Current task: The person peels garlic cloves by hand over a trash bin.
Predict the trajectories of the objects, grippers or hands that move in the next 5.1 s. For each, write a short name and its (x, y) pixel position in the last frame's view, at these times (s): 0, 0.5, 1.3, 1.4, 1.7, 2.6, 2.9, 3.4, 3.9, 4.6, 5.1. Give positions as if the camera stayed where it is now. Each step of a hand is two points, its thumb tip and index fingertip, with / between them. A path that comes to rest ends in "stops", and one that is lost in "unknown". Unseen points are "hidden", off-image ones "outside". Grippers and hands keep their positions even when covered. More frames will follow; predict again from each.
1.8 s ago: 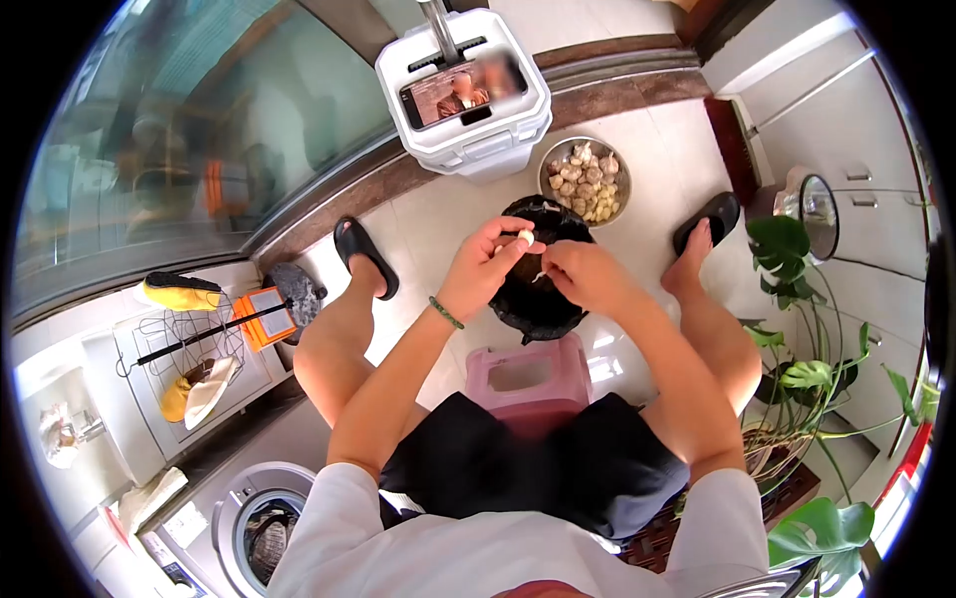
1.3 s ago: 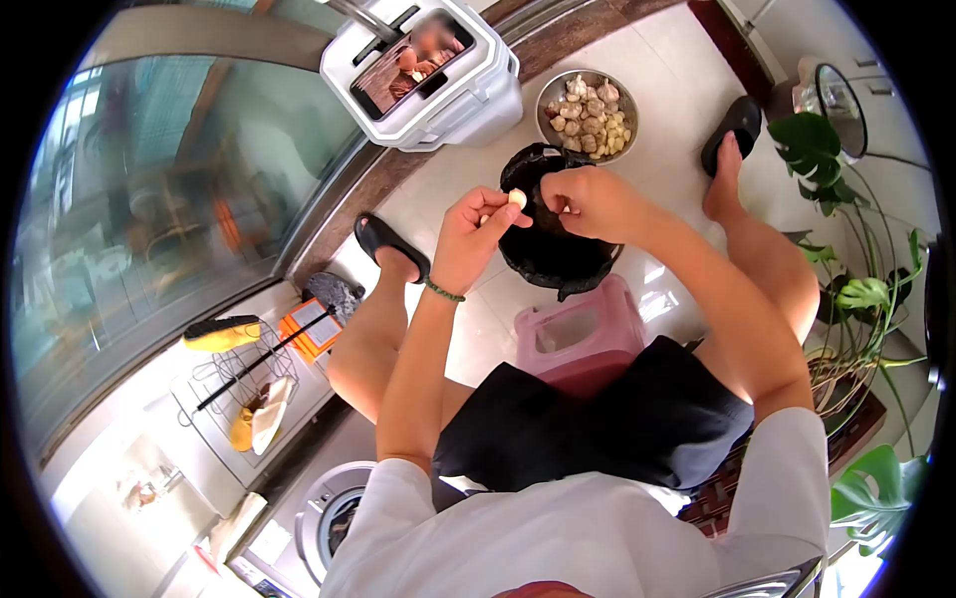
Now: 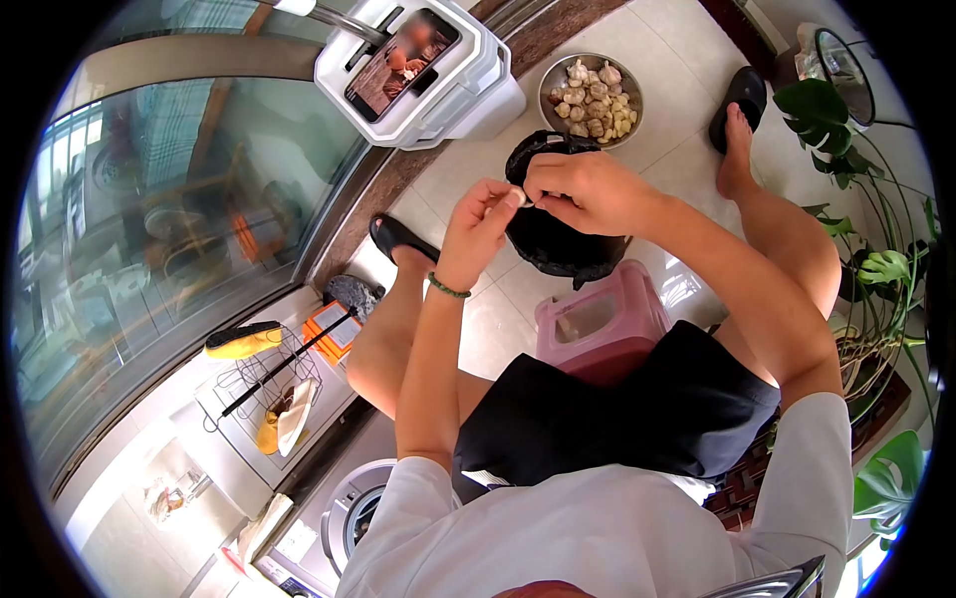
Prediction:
pale garlic clove: (518, 194) (497, 180) (529, 181) (538, 189) (535, 191) hidden hidden hidden (533, 191) (531, 178) (528, 185)
left hand: (520, 202)/(524, 201) (486, 180)/(492, 190) (528, 192)/(534, 199) (537, 194)/(541, 203) (536, 192)/(549, 205) (537, 198)/(559, 211) (530, 185)/(538, 211) (527, 189)/(538, 209) (529, 194)/(539, 215) (529, 183)/(544, 206) (524, 187)/(540, 206)
right hand: (547, 203)/(545, 197) (559, 219)/(562, 211) (537, 184)/(545, 180) (539, 180)/(539, 176) (540, 183)/(557, 185) (531, 183)/(547, 215) (533, 184)/(548, 198) (535, 180)/(548, 202) (538, 182)/(554, 202) (532, 162)/(544, 193) (526, 162)/(541, 196)

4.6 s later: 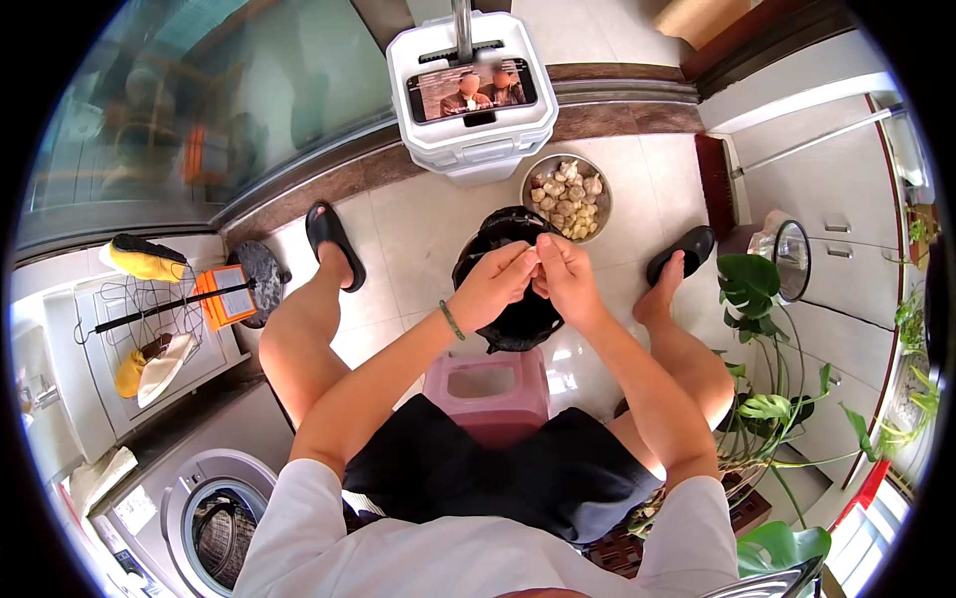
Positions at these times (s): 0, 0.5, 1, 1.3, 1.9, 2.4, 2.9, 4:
left hand: (532, 253)/(531, 277) (527, 254)/(529, 275) (520, 256)/(499, 286) (517, 241)/(499, 279) (522, 259)/(521, 285) (520, 259)/(519, 276) (508, 247)/(517, 273) (520, 254)/(524, 269)
right hand: (541, 238)/(535, 266) (536, 236)/(534, 268) (527, 258)/(531, 281) (536, 257)/(544, 267) (546, 246)/(544, 272) (528, 255)/(541, 272) (517, 250)/(525, 263) (528, 260)/(532, 260)

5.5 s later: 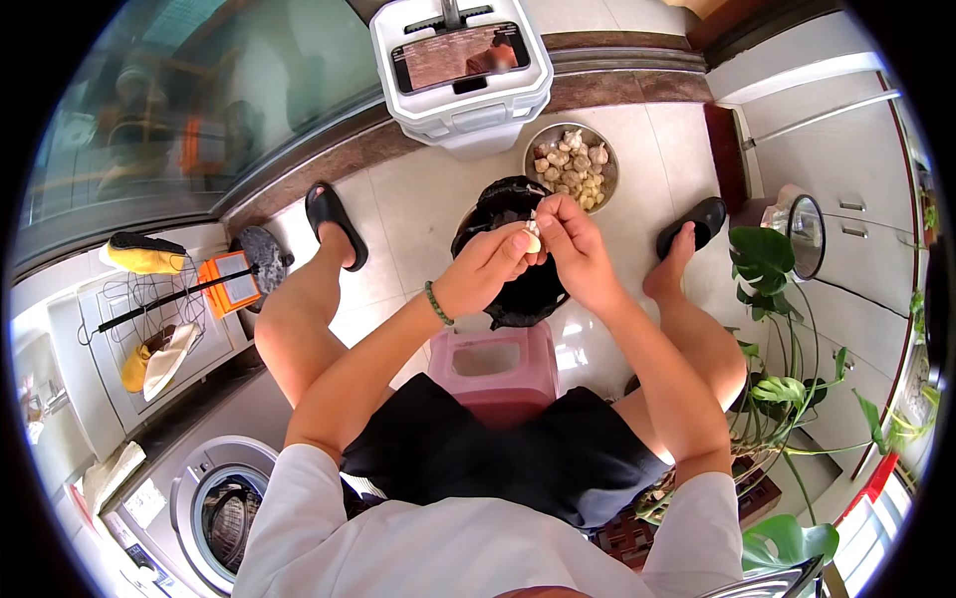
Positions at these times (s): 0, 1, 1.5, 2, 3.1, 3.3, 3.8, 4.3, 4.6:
pale garlic clove: (532, 241) (518, 229) (521, 227) (521, 227) (524, 217) stops
left hand: (523, 231)/(532, 262) (510, 241)/(517, 215) (515, 240)/(518, 221) (509, 237)/(517, 221) (521, 227)/(529, 205) (520, 228)/(528, 214) stops
right hand: (542, 216)/(538, 228) (528, 236)/(522, 225) (534, 237)/(531, 221) (536, 222)/(539, 221) (535, 228)/(547, 201) (536, 230)/(547, 202) (536, 232)/(537, 207) (532, 227)/(543, 210) (536, 224)/(541, 207)

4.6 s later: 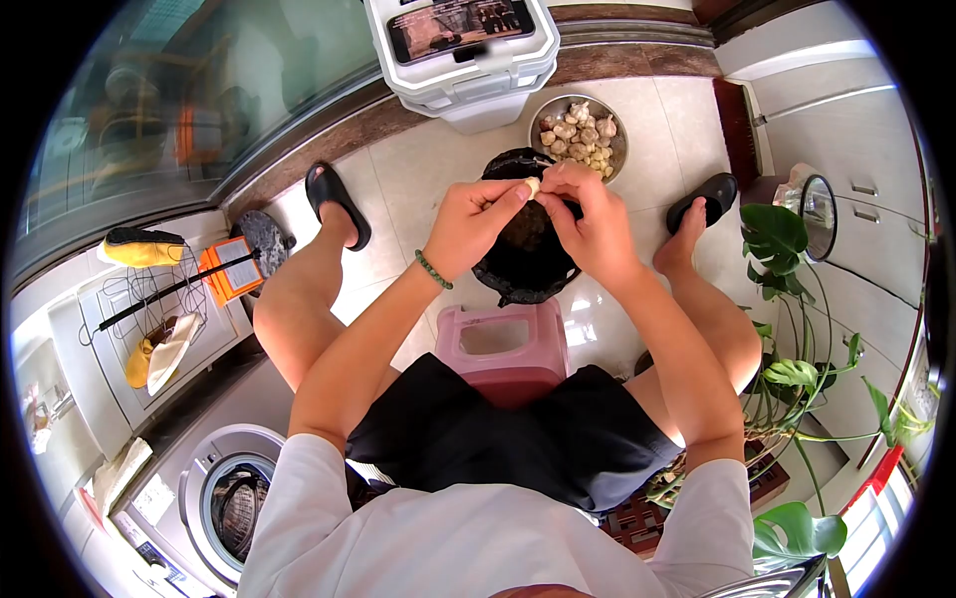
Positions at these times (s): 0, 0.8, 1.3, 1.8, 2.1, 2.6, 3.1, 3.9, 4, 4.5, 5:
left hand: (524, 193)/(533, 191) (523, 193)/(535, 194) (520, 193)/(534, 195) (525, 188)/(540, 192) (521, 187)/(537, 191) (520, 184)/(534, 187) (516, 190)/(532, 196) (513, 186)/(528, 194) (513, 190)/(528, 198) (515, 197)/(525, 212) (511, 191)/(521, 208)
right hand: (545, 195)/(551, 177) (542, 200)/(548, 177) (542, 201)/(546, 184) (541, 203)/(548, 188) (539, 201)/(564, 176) (535, 200)/(542, 183) (534, 206)/(533, 192) (532, 204)/(537, 187) (531, 206)/(533, 190) stops

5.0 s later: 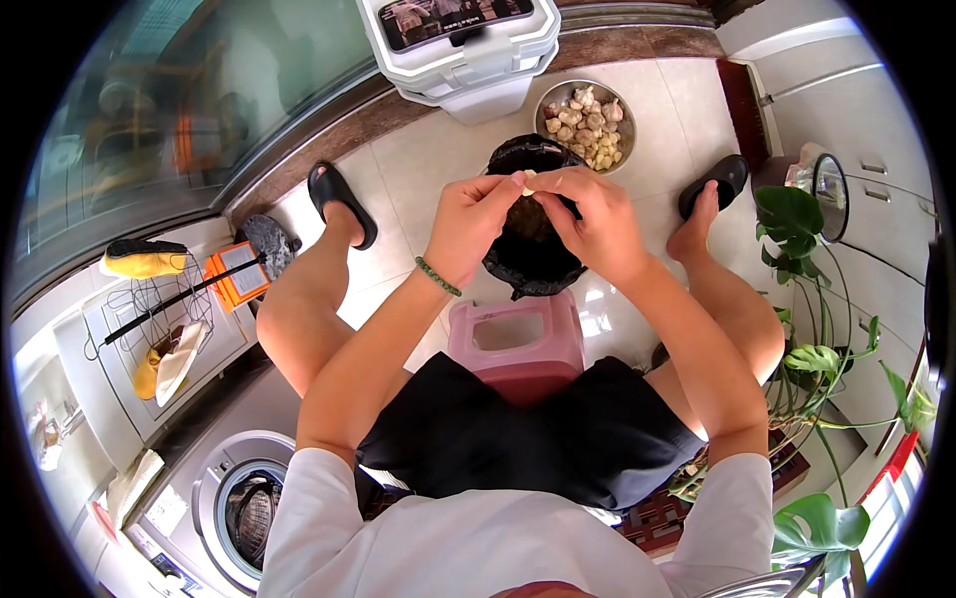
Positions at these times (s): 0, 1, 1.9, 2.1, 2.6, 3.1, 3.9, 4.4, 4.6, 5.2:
pale garlic clove: (527, 182) (530, 178) (543, 180) (561, 193) hidden hidden hidden hidden hidden hidden
garlic clove with papery skin: hidden hidden (480, 188) (487, 187) (504, 186) (545, 204) (542, 178) (537, 181) (543, 198) (543, 206)
left hand: (519, 176)/(530, 194) (520, 179)/(524, 185) (522, 188)/(519, 193) (494, 162)/(506, 168) (510, 189)/(519, 162) (546, 206)/(554, 185) (534, 190)/(539, 170) (536, 191)/(542, 174) (536, 189)/(549, 185) (536, 195)/(547, 196)
right hand: (539, 194)/(542, 178) (559, 186)/(558, 189) (547, 193)/(545, 183) (561, 198)/(564, 193) (596, 188)/(596, 182) (557, 219)/(555, 199) (552, 195)/(560, 189) (550, 196)/(556, 197) (553, 193)/(560, 200) (550, 207)/(552, 217)

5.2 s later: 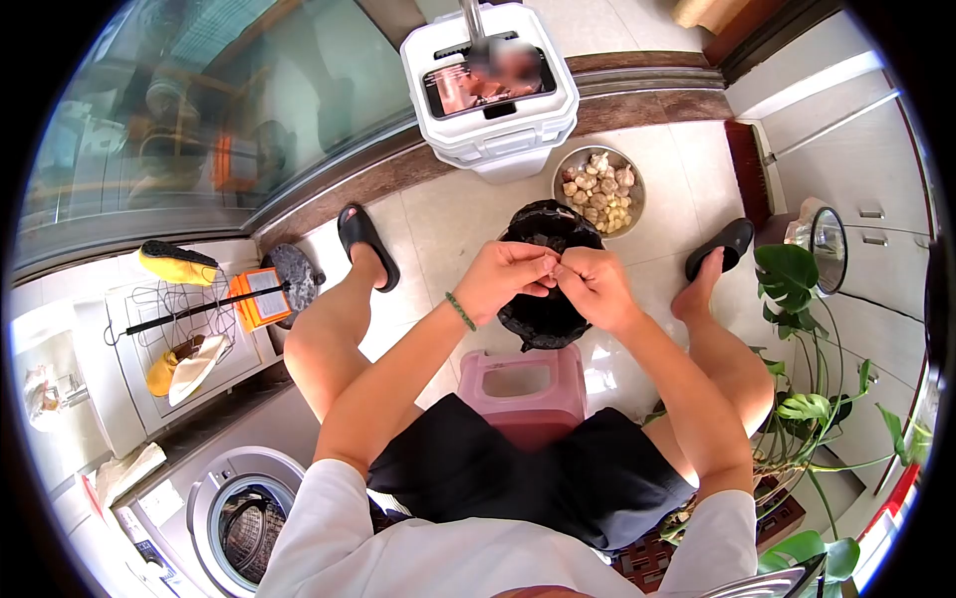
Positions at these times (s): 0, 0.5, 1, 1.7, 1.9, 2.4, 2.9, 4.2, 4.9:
garlic clove with papery skin: (554, 269) (556, 275) hidden hidden hidden (535, 236) (550, 258) (536, 263) (550, 264)
left hand: (549, 259)/(558, 259) (549, 264)/(558, 265) (550, 266)/(558, 267) (546, 269)/(553, 269) (546, 263)/(556, 263) (528, 244)/(536, 223) (543, 258)/(555, 256) (537, 275)/(548, 253) (544, 274)/(551, 263)

